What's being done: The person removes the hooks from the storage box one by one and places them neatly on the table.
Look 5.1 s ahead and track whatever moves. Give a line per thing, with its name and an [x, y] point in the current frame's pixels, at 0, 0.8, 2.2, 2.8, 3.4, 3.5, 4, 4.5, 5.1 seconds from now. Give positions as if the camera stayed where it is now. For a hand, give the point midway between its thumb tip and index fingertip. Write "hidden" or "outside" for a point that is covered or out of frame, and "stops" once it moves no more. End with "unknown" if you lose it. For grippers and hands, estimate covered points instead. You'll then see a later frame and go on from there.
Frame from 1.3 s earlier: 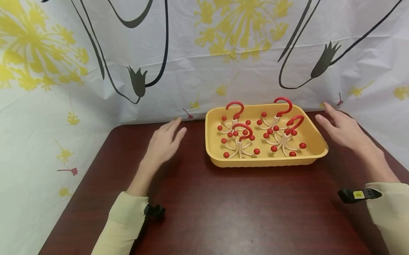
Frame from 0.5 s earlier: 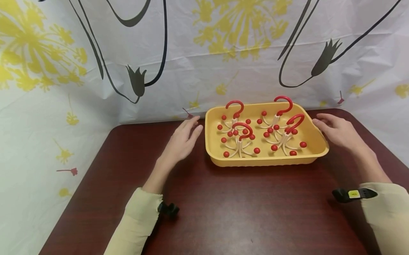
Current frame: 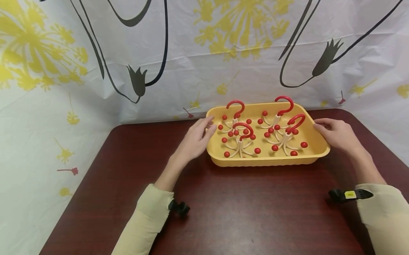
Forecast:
red and cream multi-prong hook: [241, 143] [241, 143] [240, 137] [227, 129] [213, 125] [209, 124] [196, 122] [189, 122] [188, 124]
left hand: [220, 121] [243, 123] [240, 117] [225, 108] [208, 104] [205, 103] [189, 103] [182, 104] [180, 106]

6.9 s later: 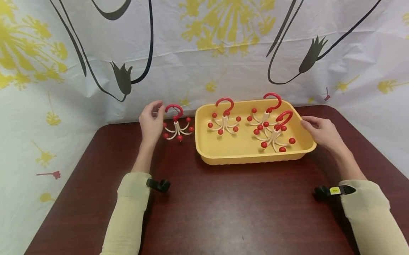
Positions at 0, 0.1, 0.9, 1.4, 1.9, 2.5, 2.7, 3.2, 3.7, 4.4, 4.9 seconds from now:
red and cream multi-prong hook: [225, 118] [225, 118] [225, 118] [225, 118] [225, 118] [225, 118] [225, 118] [226, 121] [222, 122] [219, 118] [212, 116]
left hand: [166, 104] [166, 103] [185, 100] [204, 102] [216, 104] [222, 104] [223, 104] [225, 106] [224, 107] [221, 103] [213, 100]

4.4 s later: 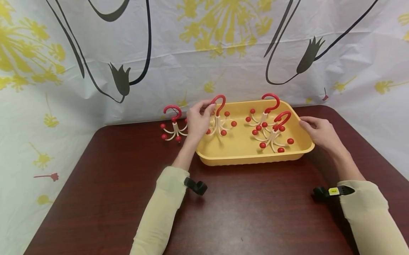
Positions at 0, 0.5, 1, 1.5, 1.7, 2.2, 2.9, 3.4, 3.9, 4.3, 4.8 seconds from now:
red and cream multi-prong hook: [217, 118] [211, 117] [199, 114] [185, 111] [178, 110] [164, 113] [146, 119] [138, 123] [142, 125] [143, 128] [144, 129]
left hand: [219, 103] [211, 100] [199, 96] [181, 92] [171, 91] [154, 93] [136, 100] [131, 108] [136, 113] [138, 116] [139, 118]

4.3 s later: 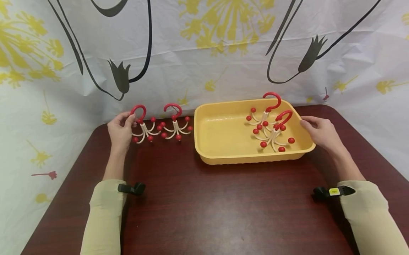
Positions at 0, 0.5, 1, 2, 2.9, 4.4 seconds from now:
left hand: [138, 114] [138, 116] [139, 116] [138, 104] [176, 105] [247, 117]

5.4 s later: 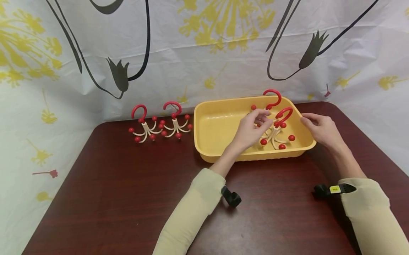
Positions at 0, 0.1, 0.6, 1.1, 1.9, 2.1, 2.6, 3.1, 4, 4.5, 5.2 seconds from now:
red and cream multi-prong hook: [275, 130] [275, 130] [275, 130] [276, 131] [276, 132] [276, 132] [276, 131] [272, 126] [245, 120] [230, 119] [208, 118]
left hand: [276, 118] [278, 117] [286, 116] [287, 120] [286, 122] [286, 122] [286, 120] [283, 114] [251, 103] [234, 101] [207, 102]

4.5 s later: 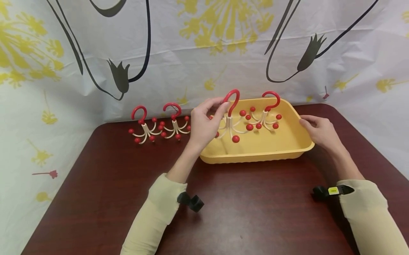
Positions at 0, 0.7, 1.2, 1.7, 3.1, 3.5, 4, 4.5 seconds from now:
red and cream multi-prong hook: [229, 120] [208, 119] [188, 123] [167, 129] [137, 150] stops
left hand: [233, 103] [206, 103] [185, 110] [162, 116] [127, 135] [128, 138] [127, 138] [119, 131]

